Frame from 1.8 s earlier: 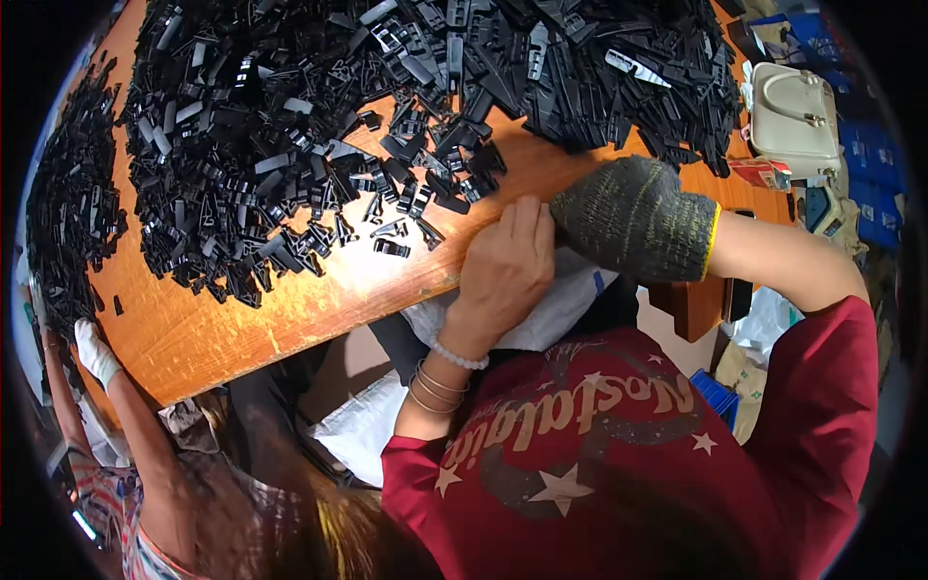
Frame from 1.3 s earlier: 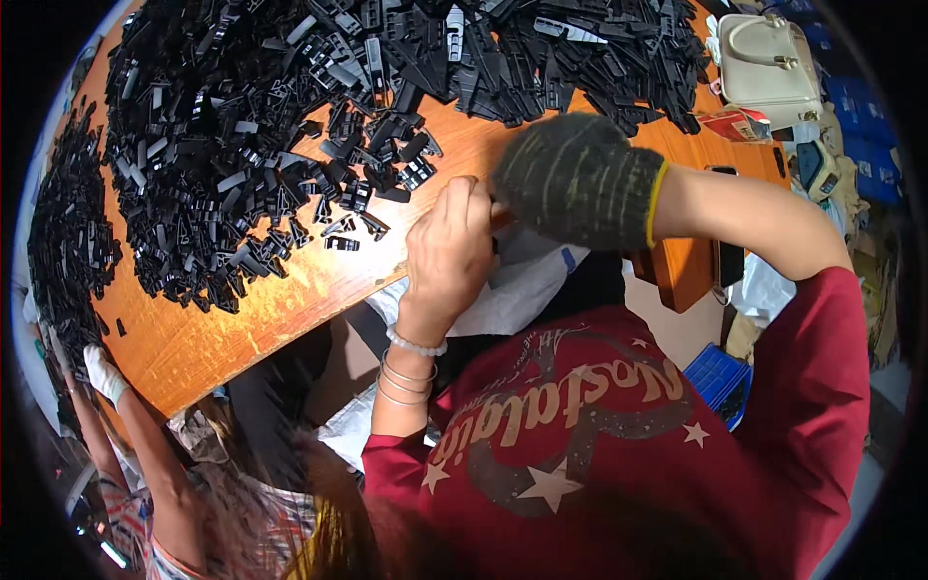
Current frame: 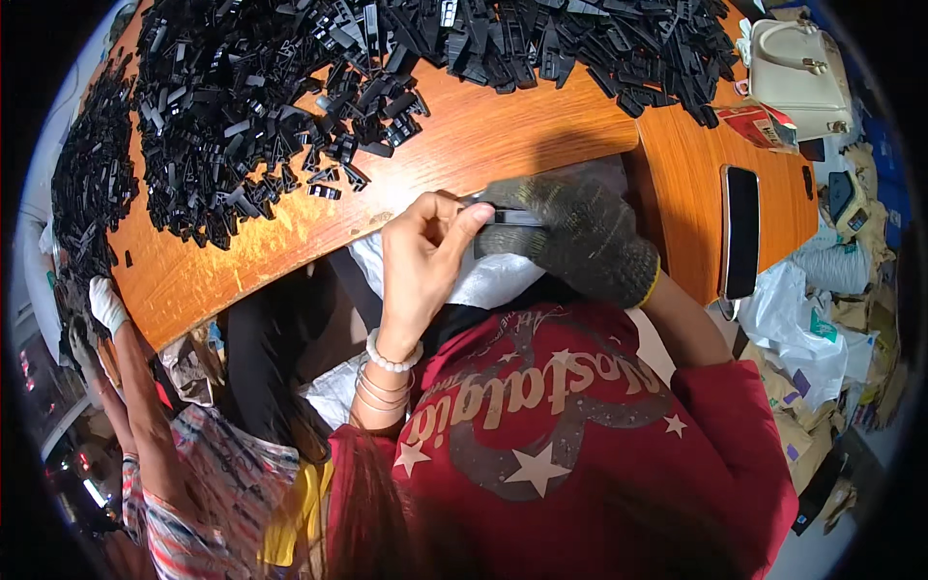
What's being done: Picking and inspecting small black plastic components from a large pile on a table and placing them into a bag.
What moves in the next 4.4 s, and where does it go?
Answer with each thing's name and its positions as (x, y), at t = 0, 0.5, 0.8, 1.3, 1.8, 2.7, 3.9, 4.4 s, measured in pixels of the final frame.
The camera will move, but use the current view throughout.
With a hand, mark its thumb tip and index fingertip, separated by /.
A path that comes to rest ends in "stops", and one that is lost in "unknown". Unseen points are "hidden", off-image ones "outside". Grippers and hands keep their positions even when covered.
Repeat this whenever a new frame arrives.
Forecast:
flat black slotted plastic piece: hidden hidden hidden hidden (518, 115) (465, 176) (511, 212) hidden
small black plastic clip: hidden hidden hidden hidden (405, 136) (450, 180) (482, 215) hidden
left hand: (476, 207)/(459, 225) (469, 211)/(470, 212) (517, 79)/(470, 77) (508, 152)/(485, 162) (421, 134)/(397, 141) (451, 189)/(449, 162) (472, 203)/(479, 206) (445, 128)/(455, 96)
right hand: (513, 246)/(499, 203) (535, 218)/(515, 186) (540, 205)/(527, 148) (522, 174)/(509, 123) (508, 147)/(496, 128) (482, 186)/(476, 151) (524, 236)/(490, 193) (531, 226)/(525, 186)

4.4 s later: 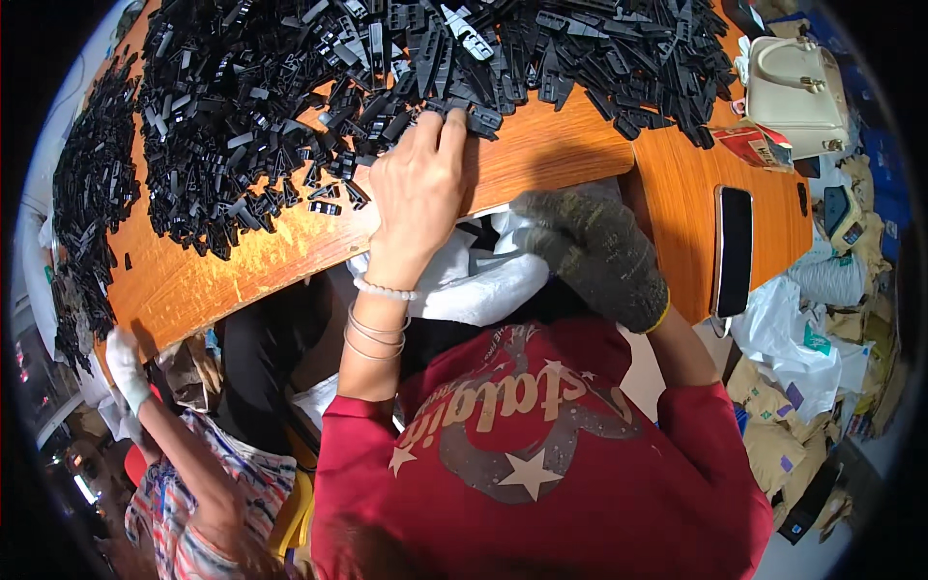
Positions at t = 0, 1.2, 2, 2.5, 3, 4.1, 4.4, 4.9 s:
flat black slotted plastic piece: (467, 123) hidden hidden (475, 173) (519, 214) hidden hidden hidden
flat black slotted plastic piece: hidden (464, 110) (464, 110) (464, 110) (464, 110) (457, 176) (521, 235) (530, 177)
small black plastic clip: hidden (455, 162) (458, 170) (460, 176) (494, 214) hidden hidden hidden
left hand: (447, 146)/(458, 115) (444, 171)/(441, 155) (464, 187)/(464, 167) (461, 183)/(456, 164) (480, 211)/(490, 212) (454, 193)/(443, 176) (497, 239)/(505, 221) (446, 135)/(435, 128)
right hand: (528, 246)/(524, 206) (522, 159)/(516, 138) (508, 195)/(486, 171) (497, 202)/(493, 172) (520, 234)/(498, 199) (532, 263)/(536, 207) (529, 256)/(520, 199) (528, 203)/(533, 162)

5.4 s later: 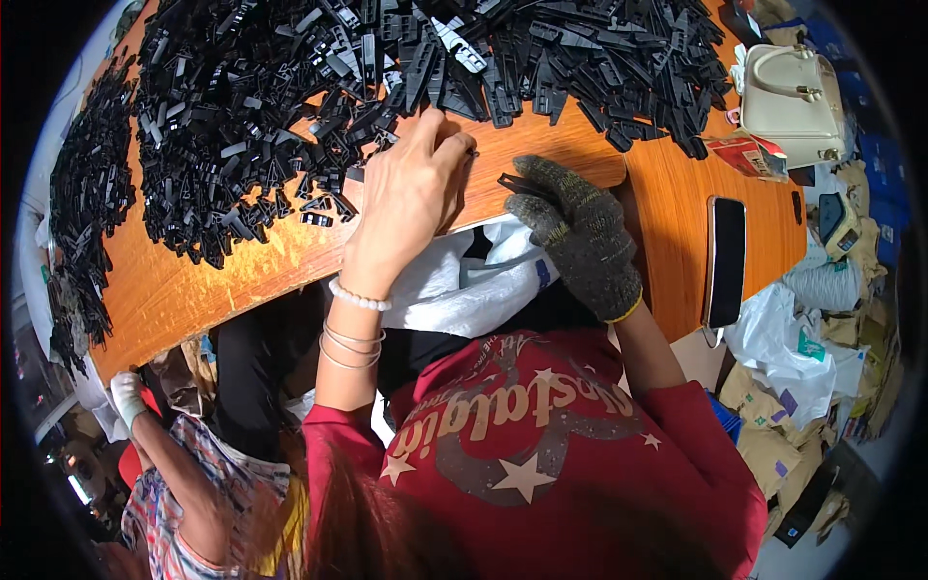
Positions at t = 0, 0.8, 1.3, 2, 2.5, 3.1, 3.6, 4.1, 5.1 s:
flat black slotted plastic piece: (522, 186) (500, 178) (493, 193) (482, 219) hidden hidden hidden hidden hidden
small black plastic clip: hidden (478, 179) (477, 195) (476, 220) hidden hidden hidden hidden hidden
left hand: (458, 164)/(460, 145) (470, 187)/(468, 173) (480, 202)/(478, 183) (454, 221)/(473, 203) (423, 138)/(410, 137) (431, 106)/(415, 99) (404, 172)/(398, 158) (451, 207)/(446, 198) (447, 228)/(441, 221)
right hand: (519, 210)/(524, 172) (515, 197)/(517, 170) (507, 202)/(508, 185) (510, 238)/(488, 194) (519, 271)/(510, 233) (499, 222)/(489, 196) (499, 216)/(476, 187) (496, 207)/(495, 175) (492, 224)/(480, 202)

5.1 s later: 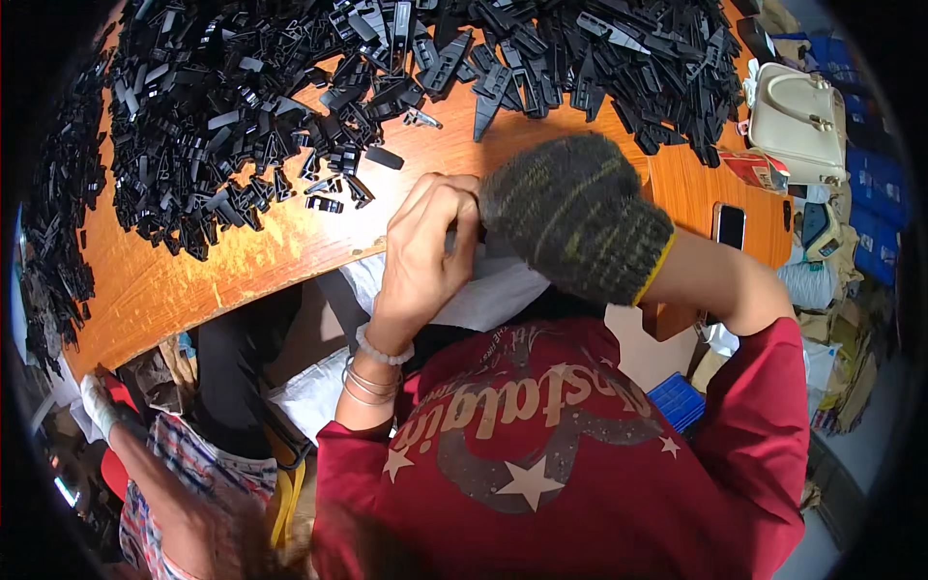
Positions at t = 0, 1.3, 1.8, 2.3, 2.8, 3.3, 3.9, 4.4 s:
flat black slotted plastic piece: (489, 101) (489, 101) (489, 101) (516, 202) (533, 178) (517, 177) (510, 179) (522, 196)
small black plastic clip: hidden hidden hidden hidden hidden (481, 165) (482, 177) (490, 193)
left hand: (468, 217)/(467, 211) (472, 229)/(499, 230) (488, 140)/(455, 135) (476, 179)/(474, 172) (473, 186)/(477, 170) (471, 187)/(476, 171) (474, 186)/(473, 176) (482, 200)/(474, 186)
right hand: (519, 216)/(507, 192) (547, 249)/(523, 210) (545, 271)/(520, 261) (548, 207)/(530, 162) (543, 211)/(542, 165) (539, 204)/(527, 165) (530, 198)/(522, 168) (510, 198)/(497, 173)

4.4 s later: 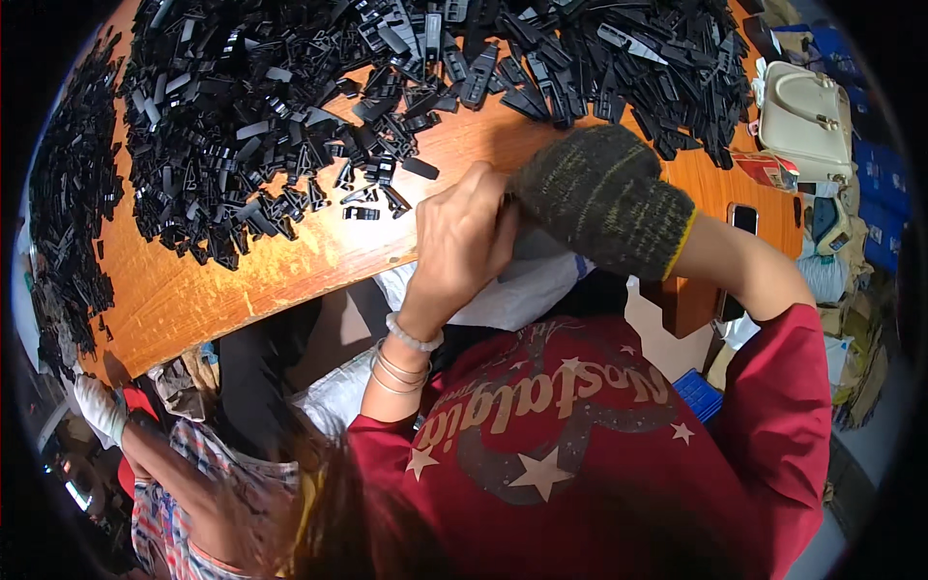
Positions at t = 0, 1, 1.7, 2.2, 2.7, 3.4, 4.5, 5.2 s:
flat black slotted plastic piece: (548, 203) (572, 239) hidden hidden hidden hidden hidden hidden
flat black slotted plastic piece: hidden hidden hidden (488, 127) (537, 175) (534, 174) (529, 192) (542, 196)
small black plastic clip: (518, 201) (535, 234) hidden hidden hidden hidden hidden hidden
small black plastic clip: hidden hidden hidden hidden hidden (470, 126) (513, 194) (519, 199)
left hand: (509, 208)/(502, 195) (528, 230)/(525, 244) (499, 144)/(503, 125) (479, 154)/(485, 122) (456, 135)/(446, 126) (452, 135)/(450, 120) (514, 204)/(511, 190) (524, 223)/(518, 204)
right hand: (537, 206)/(523, 181) (582, 249)/(560, 211) (583, 249)/(573, 216) (558, 227)/(540, 197) (548, 209)/(538, 178) (546, 210)/(538, 173) (550, 208)/(555, 189) (549, 221)/(539, 194)

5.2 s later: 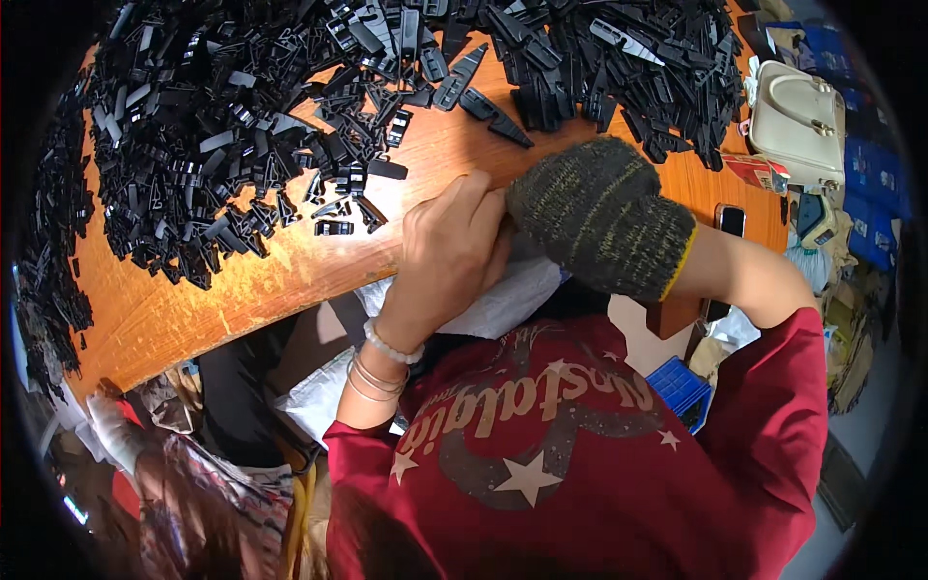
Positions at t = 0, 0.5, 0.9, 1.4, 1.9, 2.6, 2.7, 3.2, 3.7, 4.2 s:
flat black slotted plastic piece: (526, 201) (539, 207) (556, 239) hidden hidden hidden hidden hidden hidden hidden
flat black slotted plastic piece: (496, 117) (496, 117) (496, 117) (496, 119) (519, 208) (505, 207) (504, 206) (509, 216) (514, 227) (519, 239)
small black plastic clip: (502, 206) (507, 212) (532, 241) hidden hidden hidden hidden hidden hidden hidden
small black plastic clip: hidden hidden hidden hidden hidden (477, 203) (476, 203) (466, 217) (477, 226) (489, 237)
left hand: (506, 229)/(501, 210) (485, 219)/(502, 196) (525, 237)/(525, 230) (467, 135)/(488, 103) (449, 227)/(449, 213) (466, 217)/(468, 203) (466, 217)/(468, 203) (465, 225)/(469, 212) (466, 219)/(463, 212) (465, 240)/(485, 218)
right hand: (533, 227)/(523, 197) (576, 236)/(564, 187) (572, 253)/(553, 213) (559, 273)/(548, 239) (541, 237)/(524, 190) (554, 201)/(542, 164) (555, 200)/(542, 164) (499, 194)/(485, 168) (485, 221)/(477, 197) (537, 256)/(519, 211)

